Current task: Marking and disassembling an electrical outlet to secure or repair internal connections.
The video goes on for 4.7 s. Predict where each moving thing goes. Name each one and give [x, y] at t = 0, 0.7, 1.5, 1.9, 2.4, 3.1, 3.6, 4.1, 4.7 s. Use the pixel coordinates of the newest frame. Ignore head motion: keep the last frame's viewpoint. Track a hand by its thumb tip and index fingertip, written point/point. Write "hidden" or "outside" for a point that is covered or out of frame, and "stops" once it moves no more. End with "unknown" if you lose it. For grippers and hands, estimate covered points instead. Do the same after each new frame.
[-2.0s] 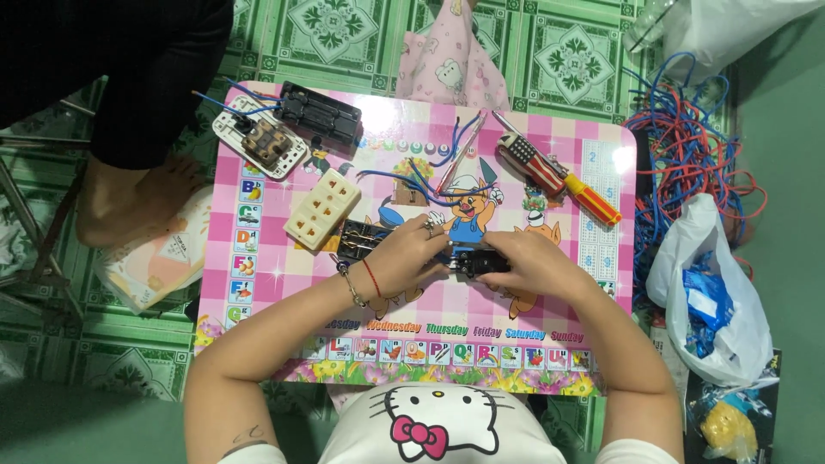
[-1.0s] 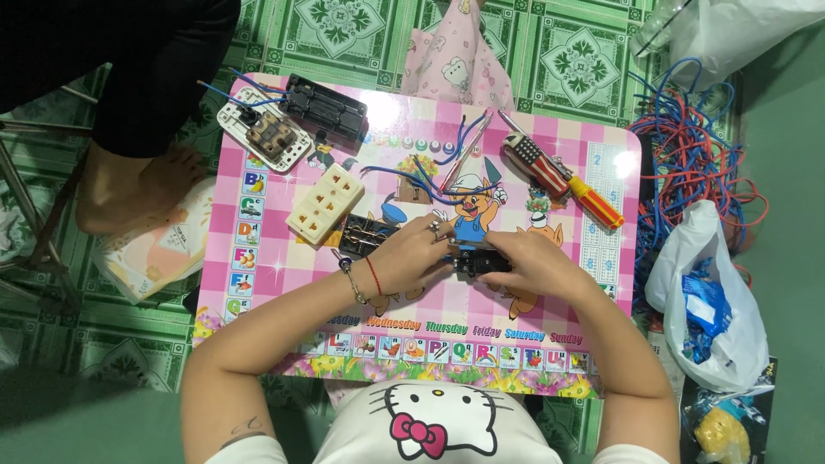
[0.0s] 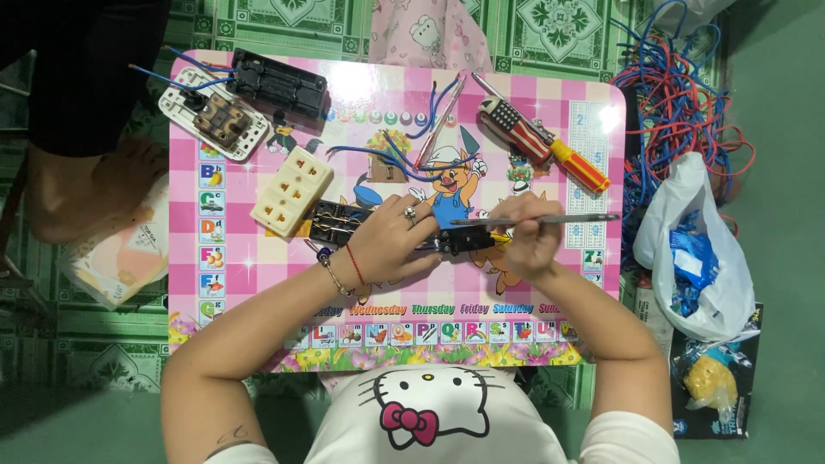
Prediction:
long thin metal screwdriver shaft: [535, 219] [491, 234] [490, 228] [495, 227] [475, 225] [483, 231] [471, 232] [482, 224] [474, 221]
left hand: [440, 253]/[432, 232] [435, 247]/[427, 243] [433, 232]/[437, 230] stops
right hand: [539, 220]/[514, 217] [482, 238]/[469, 231] [458, 228]/[461, 226] [479, 231]/[469, 225] [474, 225]/[452, 226] [452, 235]/[450, 232] [450, 232]/[454, 221] [456, 228]/[457, 224] [469, 224]/[448, 222]

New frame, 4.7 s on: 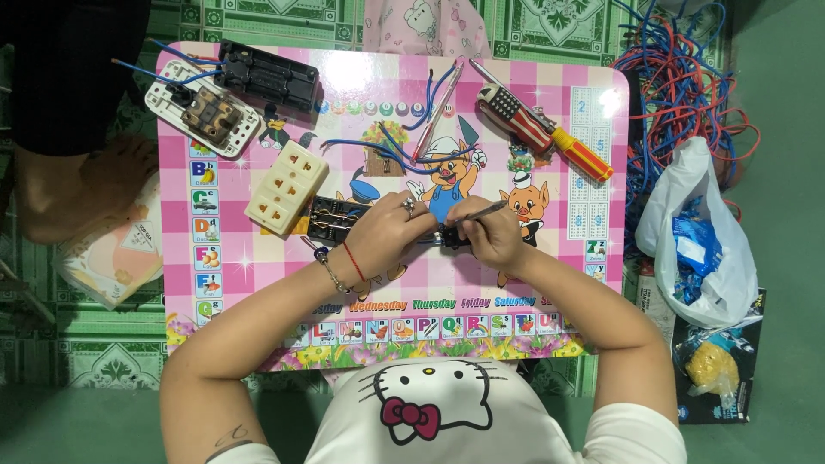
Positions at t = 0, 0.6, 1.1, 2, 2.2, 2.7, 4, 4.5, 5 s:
long thin metal screwdriver shaft: [473, 214] [483, 232] [493, 215] [472, 233] [512, 221] [487, 220] [488, 242] [476, 245] [476, 238]
left hand: [430, 227]/[435, 224] [434, 225]/[435, 223] [435, 226]/[434, 225] [431, 227]/[437, 222] [431, 231]/[433, 227] [433, 245]/[424, 240] stops
right hand: [467, 217]/[446, 216] [457, 238]/[456, 231] [488, 222]/[471, 217] [455, 237]/[458, 234] [493, 230]/[464, 233] [472, 232]/[464, 241] [457, 247]/[467, 244] [463, 248]/[456, 241] [470, 246]/[449, 239]

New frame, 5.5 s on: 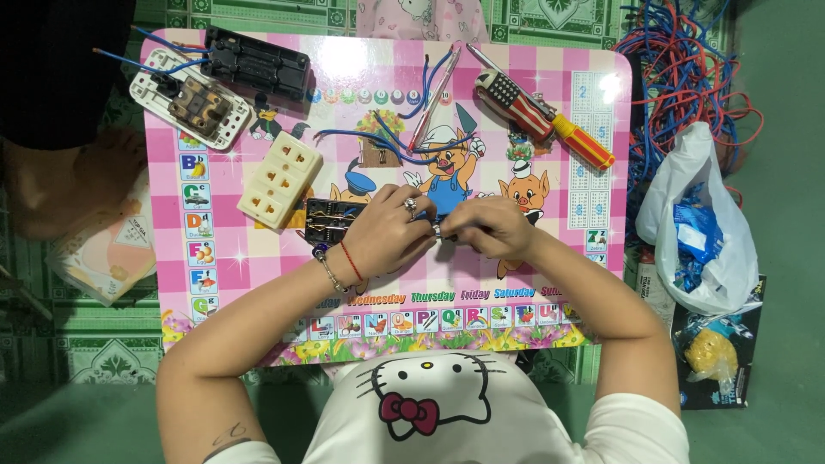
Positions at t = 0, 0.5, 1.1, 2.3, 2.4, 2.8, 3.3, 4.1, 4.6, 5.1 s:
cream three-socket outlet cover: [280, 180] [280, 180] [280, 180] [280, 180] [280, 180] [306, 171] [337, 159] [399, 211] [393, 210] [387, 211]
black outlet base with brass contacts: [343, 222] [343, 222] [343, 222] [343, 222] [343, 222] [378, 219] [376, 243] stops
small black switch block with blue leads: [460, 228] [460, 228] [460, 228] [470, 219] [472, 216] [493, 200] stops
long thin metal screwdriver shaft: [465, 232] [470, 231] [474, 234] [499, 168] [507, 159] [510, 131] [543, 112] [529, 118] stops
left hand: [434, 236]/[424, 234] [434, 236]/[423, 234] [438, 237]/[424, 234] [437, 224]/[441, 203] [423, 205]/[433, 187] [328, 148]/[307, 129] [328, 199]/[312, 164] [389, 237]/[406, 194] [382, 233]/[399, 190] [360, 260]/[381, 181]
right hand: [459, 233]/[446, 233] [452, 239]/[455, 237] [463, 238]/[449, 244] [482, 185]/[468, 191] [483, 180]/[472, 185] [493, 157]/[482, 166] [522, 137]/[507, 147] [512, 143]/[500, 154] stops

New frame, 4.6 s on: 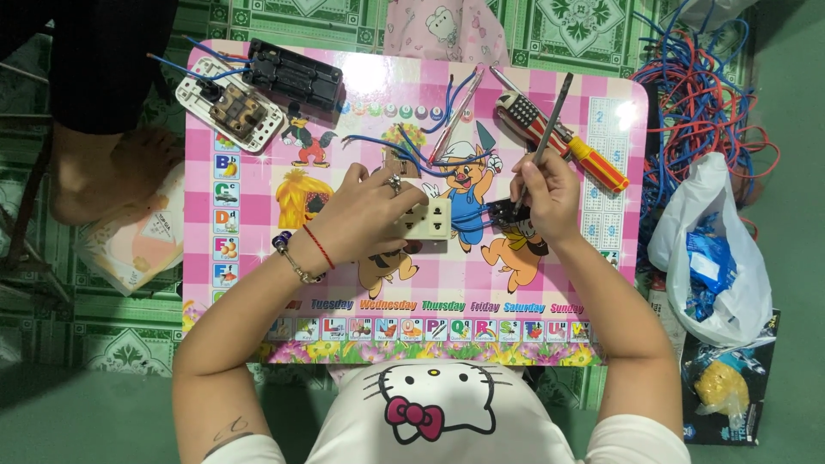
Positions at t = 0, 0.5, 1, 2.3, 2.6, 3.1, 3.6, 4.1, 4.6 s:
cream three-socket outlet cover: [411, 219] [405, 220] [408, 218] [445, 231] stops
black outlet base with brass contacts: [407, 244] [407, 244] [407, 244] [441, 251] [440, 246] [449, 248] [449, 248] hidden hidden
small black switch block with blue leads: [512, 211] [512, 212] [509, 212] [556, 209] stops
long thin metal screwdriver shaft: [547, 135] [546, 135] [525, 224] [461, 235] [457, 225] [586, 160] [586, 151] [582, 150] [565, 179]
left hand: [398, 241]/[417, 201] [376, 265]/[401, 191] [356, 249]/[381, 186] [415, 260]/[424, 203] [416, 253]/[418, 207] [404, 170]/[401, 146] [404, 165]/[400, 163] [434, 223]/[436, 219] [438, 225]/[436, 220]
right hand: [527, 161]/[515, 171] [527, 161]/[515, 170] [501, 233]/[523, 229] [447, 248]/[466, 233] [445, 245]/[469, 231] [565, 173]/[545, 200] [570, 162]/[549, 192] [569, 163]/[543, 188] [544, 191]/[513, 202]

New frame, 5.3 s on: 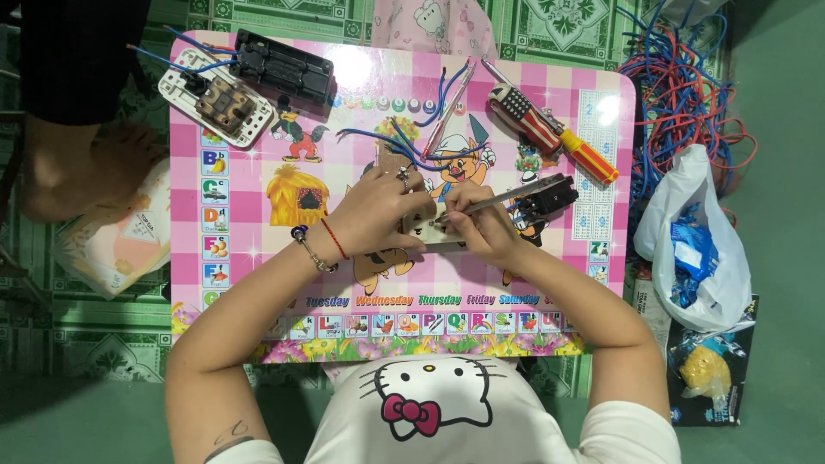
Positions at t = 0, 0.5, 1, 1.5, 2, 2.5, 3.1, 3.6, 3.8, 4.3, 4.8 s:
long thin metal screwdriver shaft: [503, 197] [492, 207] [481, 203] [464, 214] [448, 209] [452, 207] [452, 204] [457, 207] [450, 204] [452, 193] [452, 183]
left hand: [421, 250]/[431, 204] [421, 247]/[432, 204] [449, 236]/[436, 195] [455, 221]/[460, 209] [451, 220]/[458, 212] [451, 221]/[462, 211] [448, 214]/[467, 202] [451, 218]/[467, 206] [448, 217]/[455, 209] [438, 208]/[457, 185] [439, 207]/[460, 184]
right hand: [453, 211]/[458, 210] [442, 217]/[449, 218] [436, 215]/[443, 215] [436, 221]/[434, 215] [443, 219]/[436, 210] [442, 221]/[438, 211] [445, 220]/[437, 216] [449, 216]/[445, 217] [441, 217]/[439, 214] stops

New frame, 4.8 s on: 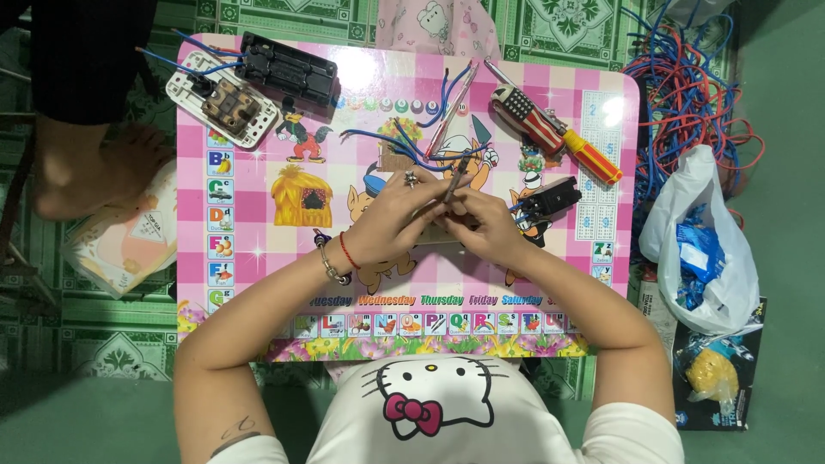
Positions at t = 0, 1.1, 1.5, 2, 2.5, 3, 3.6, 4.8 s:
long thin metal screwdriver shaft: [455, 183] [457, 199] [461, 197] [445, 183] [463, 203] [462, 197] [563, 161] [548, 195]
left hand: [442, 207]/[463, 184] [447, 216]/[459, 202] [448, 214]/[463, 186] [439, 205]/[461, 171] [450, 218]/[469, 196] [448, 213]/[468, 192] [412, 179]/[406, 164] [451, 222]/[453, 218]
right hand: [446, 212]/[443, 215] [447, 215]/[441, 211] [445, 213]/[445, 219] [440, 220]/[439, 213] [446, 217]/[448, 218] [445, 215]/[441, 211] [498, 179]/[499, 180] [492, 181]/[483, 185]

